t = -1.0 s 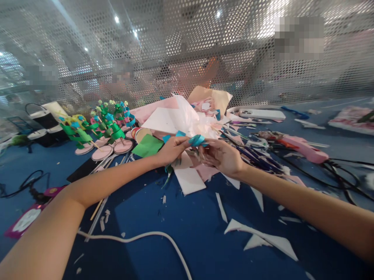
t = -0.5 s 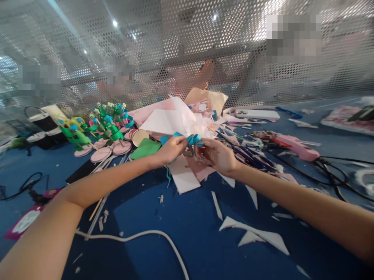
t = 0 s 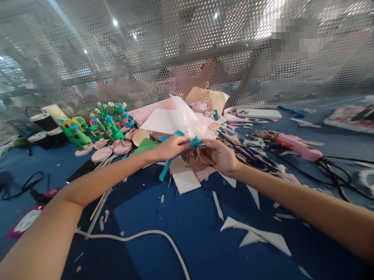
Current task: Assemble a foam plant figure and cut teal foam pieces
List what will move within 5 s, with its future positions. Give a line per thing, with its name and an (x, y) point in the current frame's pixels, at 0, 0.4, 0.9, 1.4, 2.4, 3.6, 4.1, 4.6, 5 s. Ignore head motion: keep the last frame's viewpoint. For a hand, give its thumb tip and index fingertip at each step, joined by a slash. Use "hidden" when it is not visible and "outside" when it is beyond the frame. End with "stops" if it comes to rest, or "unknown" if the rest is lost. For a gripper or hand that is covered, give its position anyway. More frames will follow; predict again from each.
left hand: (200, 146)/(193, 154) (201, 146)/(190, 154) (197, 142)/(191, 144) (196, 141)/(191, 142) (196, 138)/(186, 151) (192, 143)/(187, 155) (193, 143)/(190, 146) (192, 141)/(189, 149) (195, 138)/(189, 147)
right hand: (203, 145)/(199, 152) (203, 146)/(199, 153) (202, 143)/(200, 152) (202, 142)/(198, 148) (199, 147)/(193, 148) (199, 147)/(197, 154) (197, 145)/(193, 152) (197, 146)/(193, 150) (198, 145)/(189, 148)

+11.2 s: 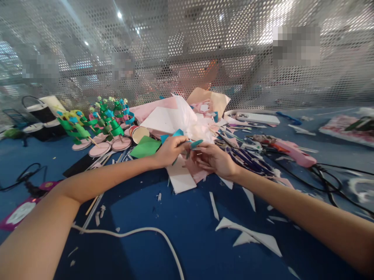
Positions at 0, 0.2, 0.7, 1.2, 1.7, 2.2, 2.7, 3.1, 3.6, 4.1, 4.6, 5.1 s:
teal foam strip: (196, 144) (197, 145) (197, 146) (197, 145) (196, 147) (188, 148) (193, 148) (193, 151) (191, 151) (189, 152) (191, 149) (193, 148)
thin green stem stick: (188, 155) hidden hidden hidden hidden hidden (184, 162) (181, 166) (180, 167) (181, 168) (184, 167) hidden
left hand: (197, 141)/(189, 153) (199, 145)/(189, 154) (200, 146)/(190, 155) (199, 145)/(191, 155) (199, 147)/(189, 155) (187, 135)/(190, 154) (196, 143)/(189, 155) (194, 144)/(186, 157) (193, 145)/(184, 156) (192, 145)/(183, 156) (194, 144)/(188, 155) (196, 141)/(186, 149)
right hand: (196, 151)/(191, 154) (196, 151)/(192, 154) (199, 151)/(194, 156) (198, 151)/(195, 155) (197, 153)/(196, 159) (197, 151)/(194, 156) (199, 155)/(196, 161) (199, 156)/(196, 163) (197, 156)/(197, 164) (197, 156)/(197, 166) (197, 155)/(194, 159) (200, 150)/(197, 156)

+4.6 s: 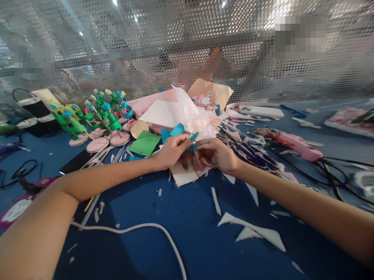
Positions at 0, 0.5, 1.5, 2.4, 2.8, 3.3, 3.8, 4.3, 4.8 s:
teal foam strip: (193, 143) (195, 141) (196, 140) (192, 143) (193, 138) (182, 157) (185, 156) stops
left hand: (197, 138)/(189, 150) (199, 134)/(187, 143) (188, 145)/(188, 151) (187, 140)/(183, 148) (187, 135)/(183, 146) (193, 134)/(190, 146) (196, 142)/(192, 145) stops
right hand: (199, 149)/(196, 153) (203, 143)/(199, 150) (192, 144)/(196, 152) (193, 140)/(196, 148) (202, 132)/(202, 148) (194, 138)/(200, 153) (191, 139)/(200, 154) stops

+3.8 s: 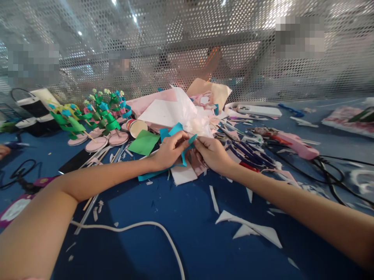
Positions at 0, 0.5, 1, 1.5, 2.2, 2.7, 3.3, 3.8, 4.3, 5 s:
teal foam strip: (183, 155) (184, 156) (184, 157) (183, 157) (169, 165) (164, 170) (167, 171) (168, 172) stops
left hand: (193, 140)/(190, 144) (190, 140)/(186, 148) (191, 141)/(187, 151) (192, 140)/(187, 150) (193, 138)/(189, 150) (193, 142)/(188, 153) (191, 145)/(186, 153) (192, 139)/(190, 150) (189, 138)/(191, 148) (188, 135)/(189, 145)
right hand: (189, 137)/(198, 152) (191, 138)/(200, 153) (190, 140)/(199, 154) (191, 138)/(200, 153) (198, 132)/(200, 147) (187, 143)/(197, 153) (185, 146)/(191, 156) (187, 143)/(192, 155) (187, 144)/(195, 150) (190, 139)/(198, 152)

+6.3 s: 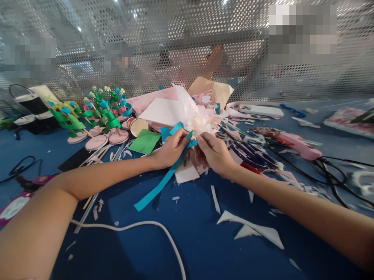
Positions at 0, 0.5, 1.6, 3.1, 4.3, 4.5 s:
left hand: (194, 136)/(190, 142) (193, 136)/(191, 143) (198, 142)/(190, 151) (193, 136)/(189, 146) (195, 138)/(189, 147) (192, 135)/(188, 145)
right hand: (194, 136)/(200, 149) (194, 139)/(200, 150) (202, 132)/(207, 147) (199, 135)/(205, 150) (200, 133)/(207, 146) (202, 131)/(207, 147)

